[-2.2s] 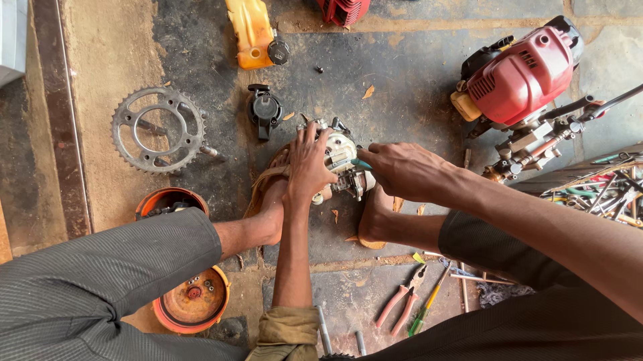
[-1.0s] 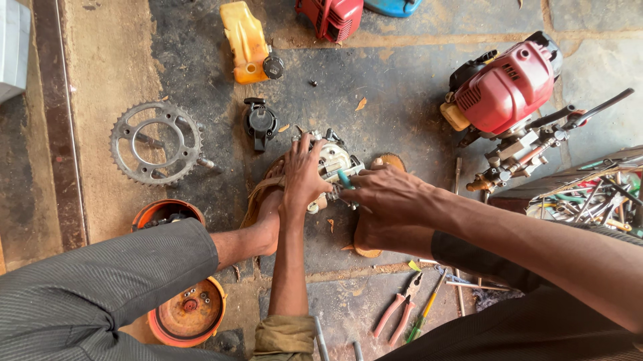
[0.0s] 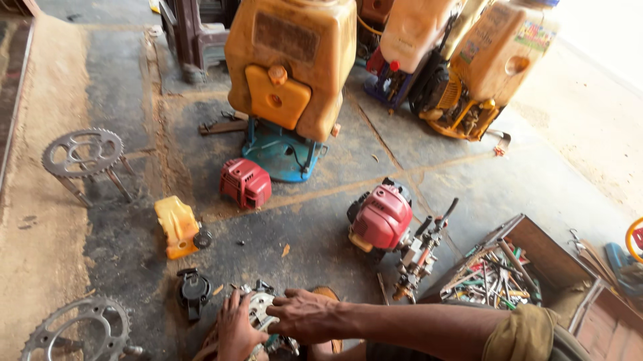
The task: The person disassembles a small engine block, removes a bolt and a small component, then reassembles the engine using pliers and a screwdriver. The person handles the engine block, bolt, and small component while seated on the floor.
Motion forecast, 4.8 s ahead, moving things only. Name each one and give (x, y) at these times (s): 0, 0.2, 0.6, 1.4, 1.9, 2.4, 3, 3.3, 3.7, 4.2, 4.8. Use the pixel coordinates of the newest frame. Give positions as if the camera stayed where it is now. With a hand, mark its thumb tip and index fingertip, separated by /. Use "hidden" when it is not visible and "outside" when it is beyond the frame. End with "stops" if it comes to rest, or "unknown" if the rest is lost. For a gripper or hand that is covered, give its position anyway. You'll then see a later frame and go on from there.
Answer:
small metal engine block: (265, 333) (258, 320) (251, 314) (272, 331) (270, 319) (271, 329) (272, 329) (276, 331) (288, 330) (278, 352) (278, 352)
silver metal muffler: (260, 310) (258, 315) (251, 309) (259, 320) (259, 316) (258, 321) (258, 322) (263, 321) (270, 303) (264, 253) (232, 221)
teal T-handle hex screwdriver: (271, 341) (271, 335) (270, 321) (268, 296) (276, 285) (303, 239) hidden hidden hidden hidden hidden
left hand: (262, 337)/(251, 294) (253, 323)/(249, 293) (246, 318)/(247, 293) (254, 341)/(246, 304) (256, 325)/(246, 302) (258, 347)/(243, 303) (258, 351)/(242, 307) (258, 347)/(250, 306) (277, 324)/(252, 285) (261, 267)/(251, 235) (222, 226)/(236, 208)
right hand: (287, 334)/(276, 331) (283, 332)/(285, 327) (272, 333)/(273, 323) (292, 290)/(280, 287) (294, 279)/(284, 280) (310, 243)/(300, 238) (380, 294)/(378, 293) (383, 314)/(382, 312) (367, 325)/(368, 319) (331, 322)/(330, 314) (324, 297)/(323, 289)

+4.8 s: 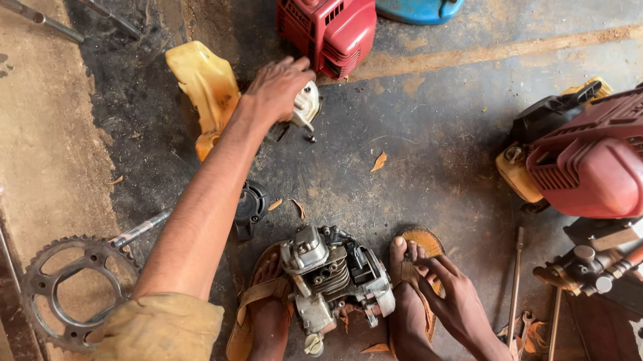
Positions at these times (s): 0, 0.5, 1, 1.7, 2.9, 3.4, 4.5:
small metal engine block: (334, 280) (334, 280) (334, 280) (348, 267) (346, 219) (346, 221) (347, 212)
left hand: (286, 108)/(310, 76) (274, 106)/(305, 74) (256, 66)/(300, 41) (330, 297)/(302, 221) (336, 260)/(318, 181) (336, 260)/(307, 187) (325, 274)/(348, 199)
right hand: (416, 282)/(417, 265) (409, 272)/(410, 257) (418, 267)/(420, 252) (380, 312)/(384, 241) (383, 272)/(383, 199) (376, 254)/(378, 190) (387, 236)/(377, 178)

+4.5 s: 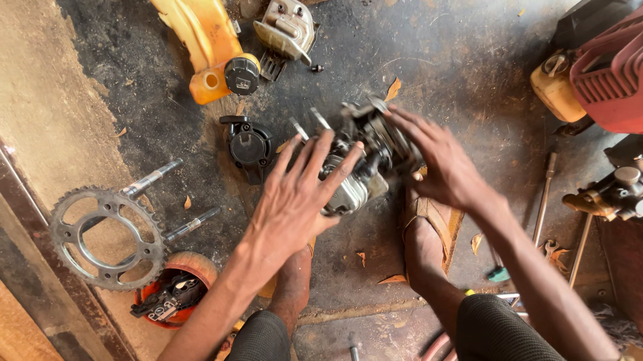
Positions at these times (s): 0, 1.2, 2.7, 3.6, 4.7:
small metal engine block: (357, 155) (338, 120) (314, 146) (394, 130) (363, 130)
left hand: (338, 223)/(358, 141) (357, 184)/(343, 107) (322, 228)/(309, 168) (396, 192)/(416, 146) (376, 192)/(398, 126)
right hand: (403, 178)/(390, 113) (404, 192)/(404, 172) (400, 192)/(396, 175) (501, 302)/(536, 301) (479, 285)/(493, 289)

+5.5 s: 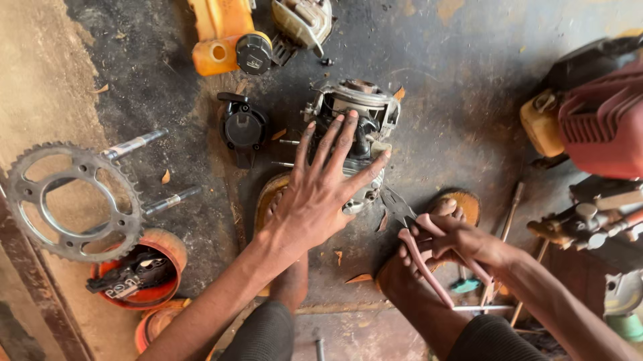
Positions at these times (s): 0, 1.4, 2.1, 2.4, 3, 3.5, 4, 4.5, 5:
small metal engine block: (349, 142) (350, 140) (372, 145) (368, 140) (355, 134) (362, 130) (358, 133) stops
pink-handled pliers: (427, 241) (415, 221) (421, 219) (417, 211) (493, 184) stops
cream oil cap with dipstick: hidden (379, 175) hidden hidden (376, 176) (392, 174) (387, 171) (379, 173) (379, 174)
left hand: (349, 206)/(390, 155) (347, 207)/(380, 163) (351, 183)/(400, 180) (341, 188)/(394, 169) (339, 198)/(375, 162) (346, 198)/(375, 157) (341, 196)/(377, 156) stops
right hand: (426, 243)/(406, 228) (421, 238)/(399, 221) (425, 232)/(409, 201) (425, 233)/(408, 192) (499, 206)/(505, 169) (385, 195)/(393, 181) (387, 201)/(377, 187) (383, 190)/(376, 184) (384, 192)/(378, 189)

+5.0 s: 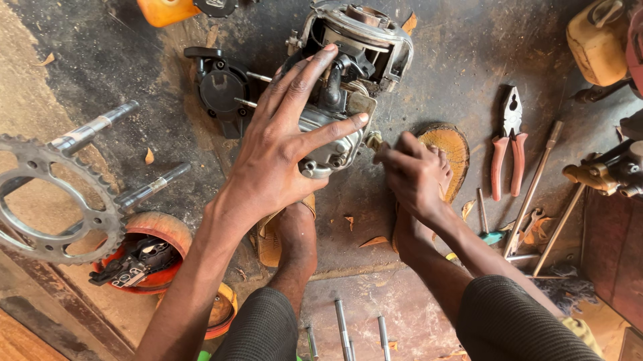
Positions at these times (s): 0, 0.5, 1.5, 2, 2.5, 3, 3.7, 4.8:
small metal engine block: (344, 88) (343, 89) (343, 89) (343, 91) (345, 92) (344, 92) (361, 92) (366, 101)
cream oil cap with dipstick: (375, 141) (374, 143) (369, 146) (372, 147) (370, 152) (391, 156) (427, 157) (464, 156)
left hand: (328, 172)/(369, 124) (330, 173)/(368, 126) (330, 176)/(367, 125) (329, 175)/(367, 125) (330, 178)/(367, 127) (332, 180)/(367, 129) (345, 163)/(400, 122) (347, 179)/(399, 135)
right hand: (383, 155)/(376, 152) (385, 155)/(380, 157) (376, 158)/(385, 146) (377, 160)/(390, 149) (380, 158)/(395, 141) (403, 163)/(406, 150) (426, 167)/(431, 159) (446, 165)/(452, 159)

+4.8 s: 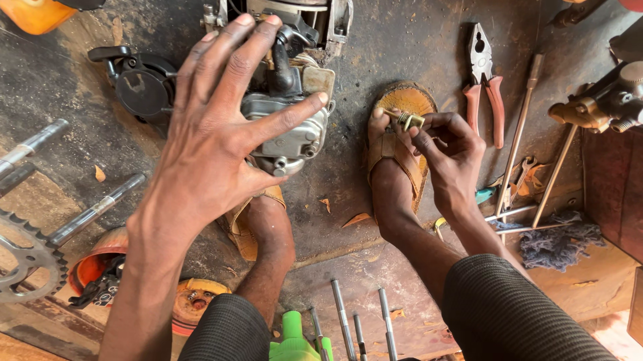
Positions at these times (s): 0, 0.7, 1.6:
small metal engine block: (283, 80) (310, 81) (347, 132)
cream oil cap with dipstick: (409, 120) (419, 122) (505, 148)
left hand: (290, 169)/(323, 111) (316, 180)/(355, 114) (311, 164)/(315, 124)
right hand: (414, 132)/(419, 123) (420, 133)/(427, 124) (501, 154)/(509, 155)

